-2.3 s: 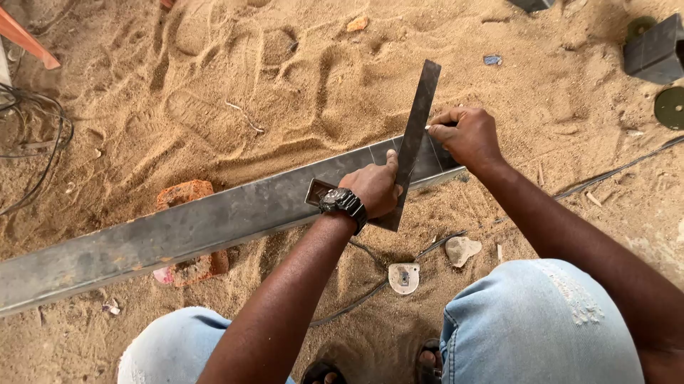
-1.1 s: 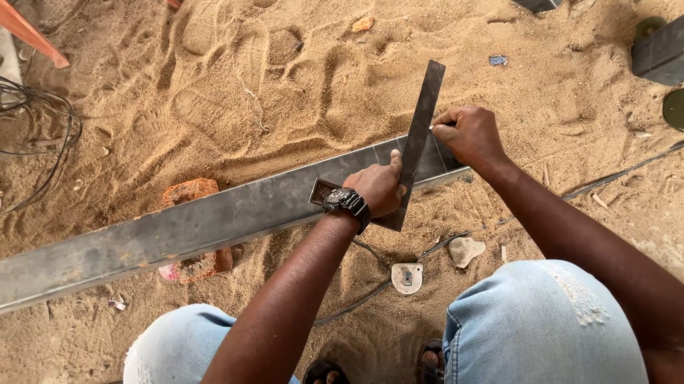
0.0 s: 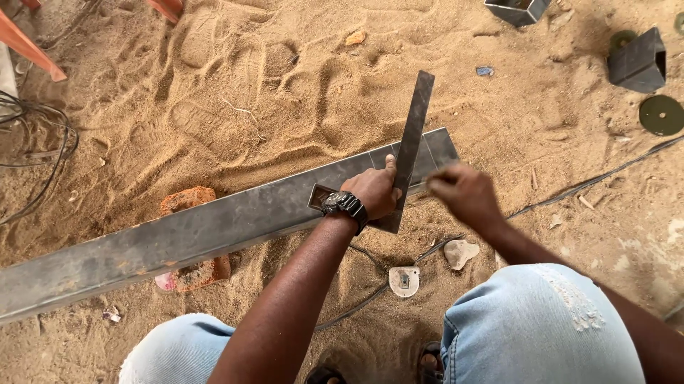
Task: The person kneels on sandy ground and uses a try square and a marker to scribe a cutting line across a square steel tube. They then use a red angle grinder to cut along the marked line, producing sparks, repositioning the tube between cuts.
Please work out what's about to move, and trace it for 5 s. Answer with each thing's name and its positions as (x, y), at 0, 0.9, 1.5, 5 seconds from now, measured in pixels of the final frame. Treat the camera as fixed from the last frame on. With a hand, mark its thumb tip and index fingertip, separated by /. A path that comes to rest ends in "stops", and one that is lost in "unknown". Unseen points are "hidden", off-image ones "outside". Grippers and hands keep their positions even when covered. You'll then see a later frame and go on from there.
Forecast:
metal try square: (407, 159) (410, 161) (411, 158) (642, 230)
white chalk marker: (426, 183) (426, 136) hidden (617, 253)
left hand: (397, 191)/(389, 155) (398, 193)/(391, 155) (399, 191)/(393, 153) (359, 63)/(367, 35)
right hand: (433, 182)/(433, 182) (433, 137)/(433, 137) (417, 208)/(416, 209) outside

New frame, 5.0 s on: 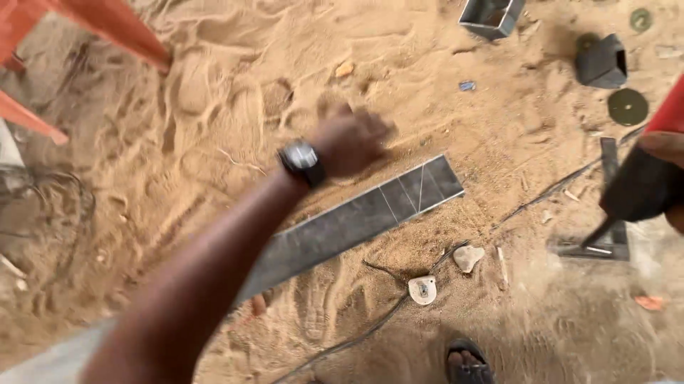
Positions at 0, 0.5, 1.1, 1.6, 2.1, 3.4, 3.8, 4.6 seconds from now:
red angle grinder: (659, 149) (601, 124) (539, 206) (461, 189) (452, 177) (452, 182) (450, 175) (453, 176)
left hand: (391, 154)/(393, 126) (619, 305)/(534, 209) (528, 379)/(484, 339) (468, 174)/(450, 197) (451, 151)/(451, 167) (452, 157)/(450, 168) stops
right hand: (672, 136)/(663, 159) (576, 162)/(577, 163) (502, 215)/(503, 224) (441, 209)/(461, 226) (455, 192)/(457, 214) (449, 202)/(458, 213) (445, 189)/(453, 204) (448, 191)/(458, 208)

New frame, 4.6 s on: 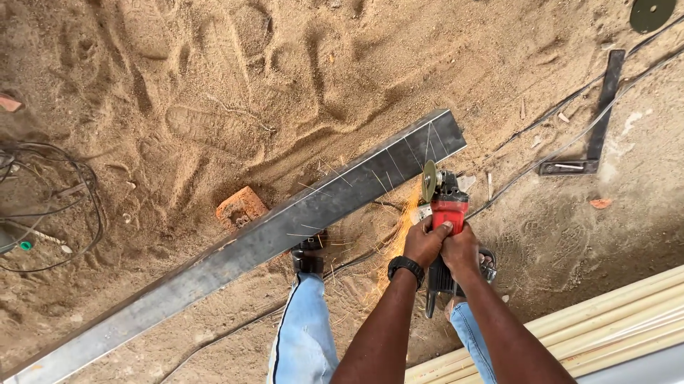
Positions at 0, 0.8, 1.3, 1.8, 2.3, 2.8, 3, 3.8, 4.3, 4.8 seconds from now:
red angle grinder: (447, 220) (444, 219) (444, 214) (444, 210) (447, 207) (447, 206) (447, 207) (446, 202) stops
left hand: (447, 226)/(446, 219) (444, 224)/(443, 218) (444, 219)/(442, 212) (444, 215)/(442, 208) (446, 212)/(444, 205) (447, 211)/(440, 208) (447, 211)/(444, 205) (444, 209)/(442, 204) (446, 207)/(444, 202) (446, 202)/(446, 197)
right hand: (442, 227)/(449, 233) (439, 227)/(445, 231) (439, 222)/(443, 223) (439, 218)/(445, 220) (443, 217)/(447, 221) (442, 217)/(448, 218) (441, 214)/(445, 219) (442, 210)/(446, 213) stops

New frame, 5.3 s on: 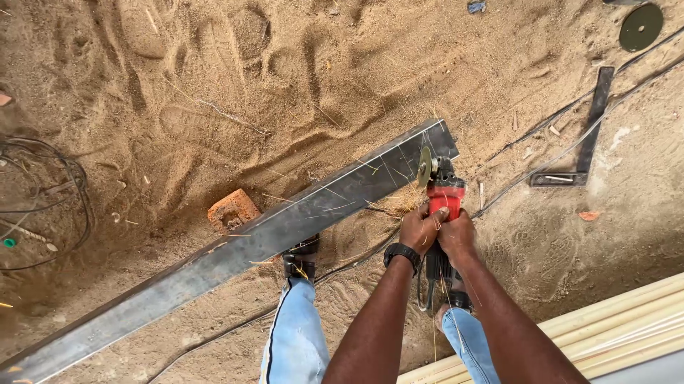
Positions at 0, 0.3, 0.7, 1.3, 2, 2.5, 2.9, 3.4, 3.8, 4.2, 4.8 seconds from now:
red angle grinder: (445, 207) (444, 206) (445, 205) (443, 206) (446, 204) (443, 203) (444, 201) (445, 198) (445, 197) (446, 195) (445, 188)
left hand: (444, 212)/(441, 207) (443, 211)/(441, 207) (444, 211)/(441, 206) (443, 211)/(439, 206) (447, 209)/(443, 203) (442, 209)/(439, 208) (443, 206)/(439, 202) (445, 203)/(440, 199) (444, 202)/(441, 199) (444, 202)/(440, 202) (445, 193)/(443, 189)
right hand: (441, 217)/(445, 216) (438, 214)/(441, 217) (439, 215)/(445, 216) (441, 216)/(444, 217) (440, 214)/(447, 215) (440, 214)/(444, 216) (440, 211)/(445, 214) (441, 207)/(446, 209) (443, 206)/(446, 210) (441, 206)/(447, 210) (442, 199)/(446, 202)

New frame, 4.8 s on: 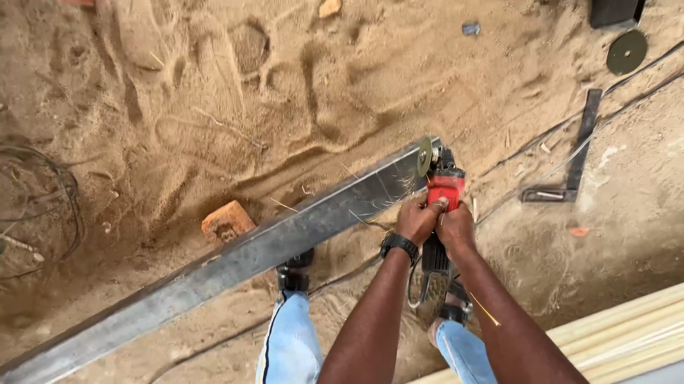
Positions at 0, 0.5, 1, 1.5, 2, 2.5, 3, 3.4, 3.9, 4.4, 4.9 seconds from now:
red angle grinder: (442, 196) (443, 201) (445, 192) (446, 188) (460, 257) (427, 234) (423, 230) (424, 231) (421, 227) (417, 225) (416, 222)
left hand: (443, 201)/(441, 197) (441, 209)/(439, 208) (444, 199)/(442, 201) (444, 195)/(441, 193) (465, 265)/(460, 257) (430, 242)/(430, 238) (424, 242)/(425, 238) (424, 241)/(426, 237) (420, 237)/(424, 233) (417, 234)/(422, 232) (416, 232)/(421, 230)
right hand: (440, 207)/(443, 210) (439, 213)/(443, 219) (441, 203)/(444, 212) (442, 200)/(444, 207) (453, 265)/(462, 255) (431, 246)/(438, 226) (430, 244)/(440, 218) (430, 245)/(440, 219) (426, 239)/(435, 219) (420, 239)/(429, 219) (419, 235)/(430, 216)

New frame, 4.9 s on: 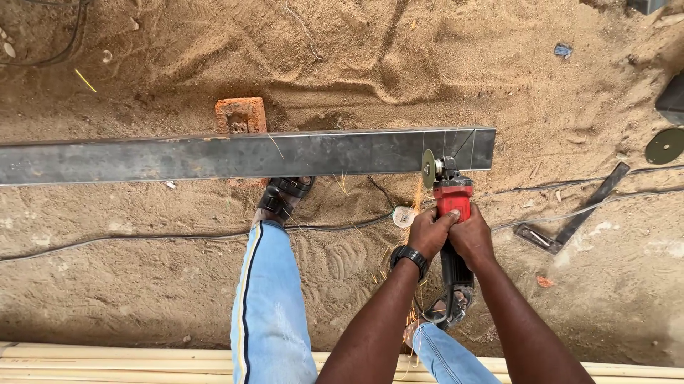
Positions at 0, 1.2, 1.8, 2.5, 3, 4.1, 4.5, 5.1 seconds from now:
red angle grinder: (453, 207) (456, 201) (458, 196) (458, 188) (457, 181) (455, 221) stops
left hand: (454, 214)/(454, 216) (457, 207)/(456, 210) (458, 204)/(456, 207) (459, 194)/(458, 200) (459, 186)/(457, 193) (455, 228)/(454, 235) stops
right hand: (450, 220)/(465, 209) (452, 214)/(464, 205) (454, 211)/(465, 202) (454, 202)/(466, 193) (455, 193)/(467, 187) (453, 234)/(463, 227) (450, 233)/(460, 223) (449, 229)/(459, 222)

